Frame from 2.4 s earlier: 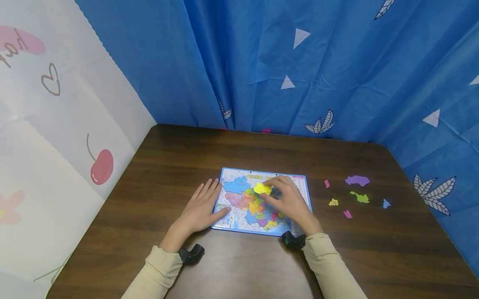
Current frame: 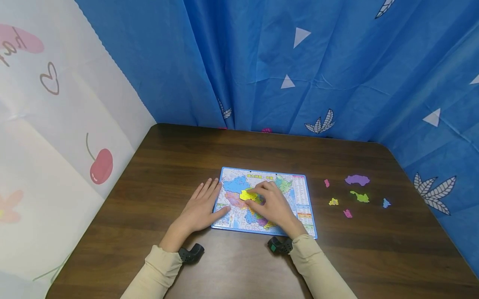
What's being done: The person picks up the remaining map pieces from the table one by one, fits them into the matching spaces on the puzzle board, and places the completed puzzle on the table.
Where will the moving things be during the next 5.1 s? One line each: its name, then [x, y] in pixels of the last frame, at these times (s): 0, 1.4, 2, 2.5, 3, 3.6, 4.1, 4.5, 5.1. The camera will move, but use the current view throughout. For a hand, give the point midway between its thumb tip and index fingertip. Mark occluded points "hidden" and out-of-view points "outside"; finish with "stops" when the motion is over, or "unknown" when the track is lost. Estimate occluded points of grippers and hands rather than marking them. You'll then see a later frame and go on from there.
right hand: [246, 200] [245, 200] [246, 200] [246, 201] [247, 201] [253, 203] [257, 203] [261, 201] [281, 194]

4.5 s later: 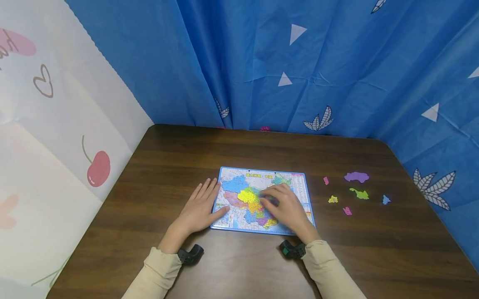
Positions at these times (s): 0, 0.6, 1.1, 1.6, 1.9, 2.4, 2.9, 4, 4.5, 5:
right hand: [260, 200] [280, 193] [294, 188] [310, 184] [318, 183] [333, 181] [344, 182] [357, 192] stops

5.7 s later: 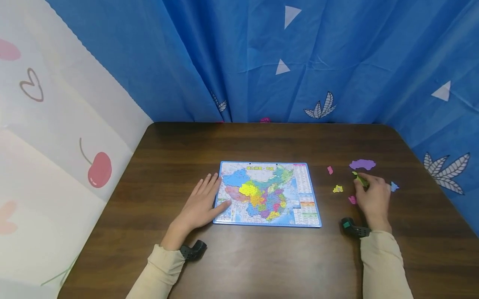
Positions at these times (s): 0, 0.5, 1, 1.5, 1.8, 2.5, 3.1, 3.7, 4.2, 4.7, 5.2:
green map piece: [362, 180] [358, 177] [346, 173] [340, 172] [336, 170] [327, 167] [321, 166] [312, 162] [307, 161] [304, 158] [300, 160]
right hand: [361, 178] [358, 175] [346, 172] [341, 173] [336, 171] [326, 168] [320, 168] [311, 165] [307, 164] [303, 162] [298, 163]

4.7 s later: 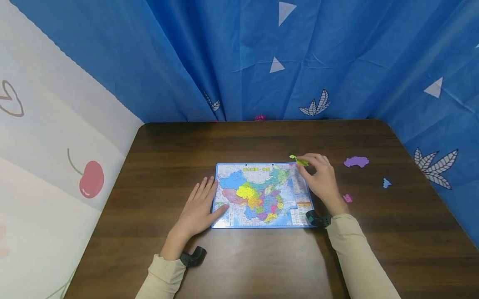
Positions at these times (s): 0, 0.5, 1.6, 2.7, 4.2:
green map piece: [301, 161] [297, 162] [291, 166] [285, 171] [284, 173]
right hand: [299, 163] [294, 164] [288, 168] [282, 171] [278, 175]

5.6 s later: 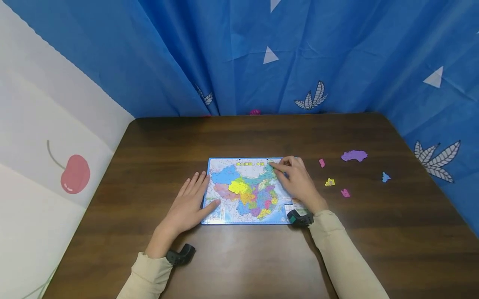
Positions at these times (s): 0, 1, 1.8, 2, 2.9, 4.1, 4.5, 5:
right hand: [273, 168] [272, 169] [276, 169] [279, 169] [304, 168] [341, 159] [341, 162] [339, 164]

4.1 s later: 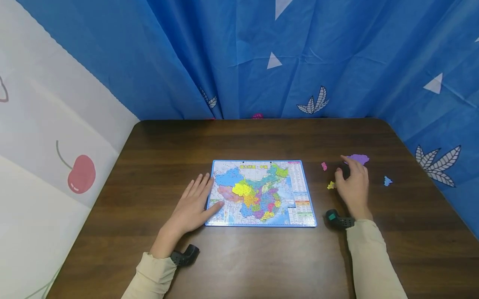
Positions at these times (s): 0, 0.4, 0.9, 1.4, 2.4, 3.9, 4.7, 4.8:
purple map piece: [358, 159] [357, 159] [348, 159] [343, 161] [337, 165] [334, 160] [322, 160] [321, 160]
right hand: [343, 163] [343, 165] [341, 167] [340, 168] [343, 166] [339, 165] [327, 165] [326, 165]

